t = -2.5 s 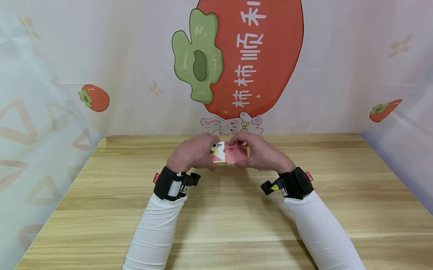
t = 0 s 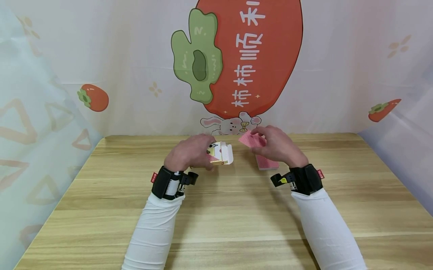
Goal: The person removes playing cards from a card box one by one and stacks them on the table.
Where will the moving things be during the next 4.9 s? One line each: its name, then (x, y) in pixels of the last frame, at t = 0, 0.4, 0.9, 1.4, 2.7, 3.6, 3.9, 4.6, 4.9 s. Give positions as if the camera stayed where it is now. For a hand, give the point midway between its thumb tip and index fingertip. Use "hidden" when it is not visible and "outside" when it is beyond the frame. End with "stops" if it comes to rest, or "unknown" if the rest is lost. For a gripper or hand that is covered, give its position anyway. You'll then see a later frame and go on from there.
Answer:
red-backed playing card: (252, 140) (258, 142) (260, 144) (262, 149) (263, 154) (262, 155) (262, 155) (266, 155) (266, 155)
right hand: (248, 143) (254, 145) (256, 148) (260, 152) (261, 156) (261, 158) (261, 157) (237, 146) (225, 152)

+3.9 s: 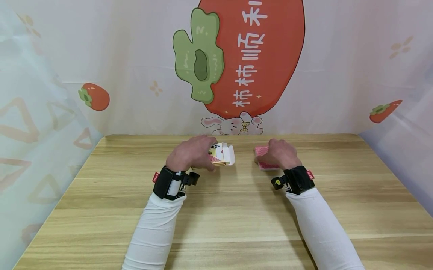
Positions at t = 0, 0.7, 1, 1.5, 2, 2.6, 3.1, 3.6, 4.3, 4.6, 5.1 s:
right hand: (262, 157) (238, 146) (226, 152) (224, 157) (224, 157) (225, 159) (225, 158) (227, 156) (232, 156) (233, 149) (225, 157)

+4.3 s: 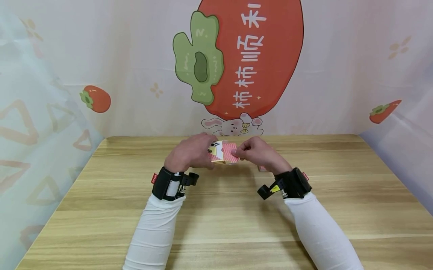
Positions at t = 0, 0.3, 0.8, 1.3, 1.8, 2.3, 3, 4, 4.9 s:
red-backed playing card: (229, 152) (229, 152) (231, 154) (232, 155) (234, 156) (235, 156) (237, 155) (245, 145) (254, 143)
right hand: (232, 156) (234, 150) (225, 157) (226, 159) (225, 163) (227, 163) (232, 162) (241, 152) (250, 147)

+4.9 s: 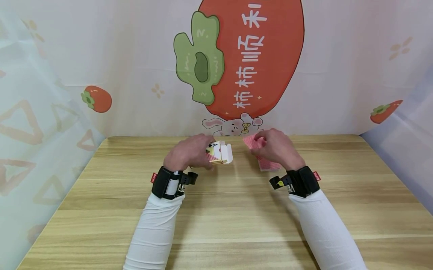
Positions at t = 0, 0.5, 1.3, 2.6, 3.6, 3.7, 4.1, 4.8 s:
red-backed playing card: (254, 143) (260, 144) (264, 151) (264, 155) stops
right hand: (250, 147) (256, 148) (261, 154) (262, 158) stops

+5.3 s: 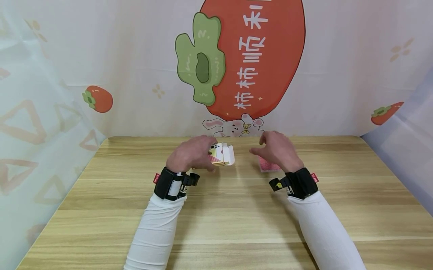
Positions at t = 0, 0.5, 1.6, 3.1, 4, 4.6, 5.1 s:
playing card box: (217, 154) (218, 151) (222, 146) (219, 146) stops
left hand: (213, 160) (215, 155) (222, 149) (218, 148) stops
right hand: (253, 150) (228, 150) (227, 147) (237, 142) (227, 152) stops

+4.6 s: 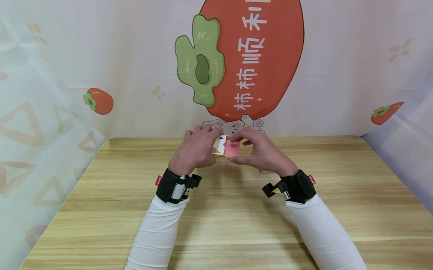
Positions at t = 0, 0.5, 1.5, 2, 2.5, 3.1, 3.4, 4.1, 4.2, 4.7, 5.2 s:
red-backed playing card: (232, 149) (235, 150) (238, 148) (237, 149) (236, 151) (235, 153) (235, 153) (236, 155) (238, 154) (249, 148) (253, 144)
left hand: (214, 148) (215, 148) (218, 146) (217, 146) (215, 149) (214, 152) (213, 155) (210, 157) (209, 157) stops
right hand: (228, 152) (227, 154) (228, 152) (227, 152) (226, 154) (227, 156) (226, 157) (229, 160) (231, 160) (243, 152) (248, 148)

